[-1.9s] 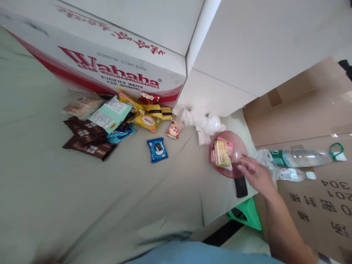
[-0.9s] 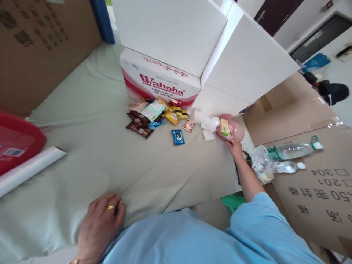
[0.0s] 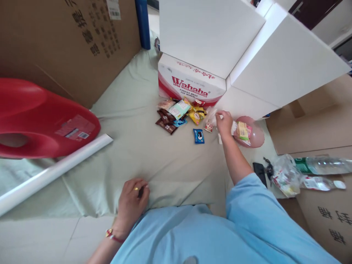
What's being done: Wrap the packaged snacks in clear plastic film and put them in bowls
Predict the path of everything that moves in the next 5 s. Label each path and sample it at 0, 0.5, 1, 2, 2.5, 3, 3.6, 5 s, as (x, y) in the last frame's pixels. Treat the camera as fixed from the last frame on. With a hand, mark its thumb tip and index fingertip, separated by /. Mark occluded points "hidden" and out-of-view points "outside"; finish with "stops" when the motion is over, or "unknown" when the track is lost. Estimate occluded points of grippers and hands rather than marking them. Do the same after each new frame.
clear plastic film sheet: (213, 117) (210, 159) (194, 166) (189, 166) (185, 167) (185, 171) (187, 170) (180, 165)
left hand: (147, 185)/(148, 184) (184, 166)/(188, 170) (183, 168)/(180, 169) (187, 168)/(187, 173) (152, 163)/(150, 167) (157, 159)/(159, 167) (161, 162)/(164, 166) (149, 149)/(142, 149)
right hand: (217, 114)/(215, 115) (209, 171)/(210, 170) (213, 156)/(202, 160) (191, 167)/(192, 166) (213, 157)/(214, 158) (170, 176)/(168, 177) (175, 171)/(176, 173) (170, 190)/(169, 192)

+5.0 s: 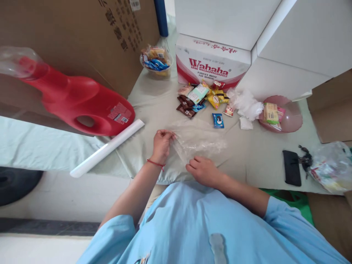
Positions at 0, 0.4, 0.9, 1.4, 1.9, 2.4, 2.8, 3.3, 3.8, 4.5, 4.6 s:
clear plastic film sheet: (198, 145) (203, 152) (202, 150) (198, 152) (198, 152) (198, 152) (198, 152) (195, 142) (196, 140) (194, 143) (194, 144)
yellow snack packet: (213, 100) (213, 100) (213, 100) (221, 97) (198, 148) (196, 143) (197, 144) (197, 144) (198, 145) (195, 145) (195, 145)
left hand: (172, 131)/(166, 131) (186, 140)/(187, 138) (187, 145)/(187, 134) (187, 146)/(188, 133) (187, 145)/(188, 133) (184, 142)/(186, 132) (165, 159)/(179, 148) (169, 139)/(169, 141) (188, 145)/(195, 142) (168, 139)/(168, 136) (170, 136)/(169, 134)
right hand: (190, 168)/(189, 169) (176, 175)/(176, 174) (224, 131)/(220, 133) (222, 105)/(223, 94) (200, 137)/(203, 132) (199, 148)/(193, 139) (210, 178)/(207, 168) (217, 143)/(214, 145) (200, 124)/(199, 114) (196, 150)/(188, 149) (196, 150)/(189, 149)

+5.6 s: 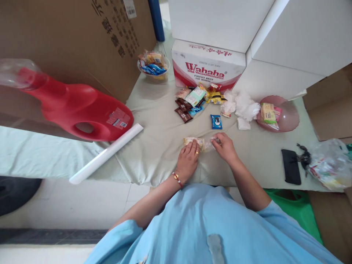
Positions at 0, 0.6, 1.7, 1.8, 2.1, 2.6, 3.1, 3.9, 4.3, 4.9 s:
clear plastic film sheet: (199, 144) (190, 143) (281, 120) stops
yellow snack packet: (193, 144) (189, 143) (281, 120) stops
clear bowl of snack packets: (153, 65) (153, 65) (153, 65) (153, 65) (153, 62) (162, 101) (164, 113) stops
clear plastic film sheet: hidden hidden hidden hidden hidden hidden hidden (228, 106) (209, 150) (204, 151)
left hand: (194, 155)/(199, 145) (169, 153)/(174, 151) (158, 121)/(162, 120) (156, 107)/(160, 106) (165, 79)/(158, 71) (163, 117)/(163, 116) (175, 157)/(178, 154) (179, 172)/(178, 173) (209, 158)/(200, 154) (191, 158)/(191, 156)
right hand: (210, 140)/(210, 140) (183, 153)/(184, 140) unknown

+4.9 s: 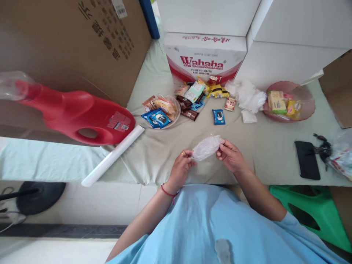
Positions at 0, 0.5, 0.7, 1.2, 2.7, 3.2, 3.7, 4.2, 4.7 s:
clear plastic film sheet: (207, 148) (207, 156) (205, 152) (205, 150) (206, 146) (204, 149) (208, 149) (216, 159) (201, 154)
left hand: (193, 156)/(194, 154) (202, 155)/(203, 159) (203, 156)/(200, 158) (191, 149)/(190, 155) (182, 145)/(179, 139) (194, 146)/(191, 148) (178, 135)/(178, 143) (200, 147)/(192, 137) (178, 141)/(180, 149)
right hand: (220, 145)/(220, 147) (214, 145)/(213, 149) (217, 140)/(214, 141) (212, 145)/(214, 147) (240, 137)/(237, 137) (207, 139)/(205, 140) (223, 172)/(219, 172) (224, 158)/(221, 157) (217, 152)/(214, 143)

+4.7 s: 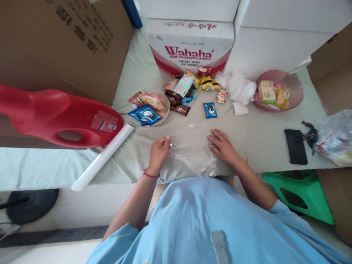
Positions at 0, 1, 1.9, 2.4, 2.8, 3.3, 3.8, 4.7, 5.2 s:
clear plastic film sheet: (194, 149) (204, 144) (201, 141) (199, 140) (200, 140) (196, 140) (195, 151) stops
yellow snack packet: (193, 77) (193, 77) (193, 77) (193, 77) (193, 77) (193, 77) (193, 77) (195, 79) (191, 137)
left hand: (169, 137)/(172, 145) (180, 139)/(183, 135) (172, 146)/(176, 134) (164, 145)/(162, 148) (164, 141)/(162, 140) (158, 145)/(158, 148) (195, 134)/(198, 135) unknown
right hand: (210, 145)/(206, 137) (223, 160)/(216, 157) (190, 152)/(184, 152) (184, 156)/(176, 148) (181, 158)/(172, 152) (181, 159)/(173, 153) (181, 158)/(175, 157) (195, 85)/(198, 83) (199, 141)/(197, 135)

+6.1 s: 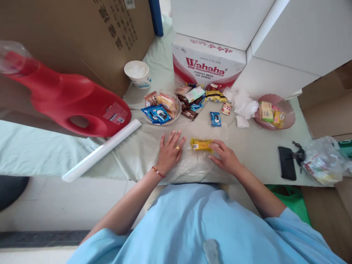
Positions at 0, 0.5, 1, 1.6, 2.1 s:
clear plastic film sheet: (199, 154) (200, 146) (198, 138) (199, 137) (199, 144)
left hand: (180, 148)/(186, 138) (175, 152)/(177, 154) (160, 149)/(160, 144) (199, 147)/(203, 144) (168, 135)/(169, 132)
right hand: (209, 157)/(206, 147) (217, 162)/(213, 162) (217, 126)/(215, 127) (200, 127)/(200, 127) (198, 153)/(190, 149)

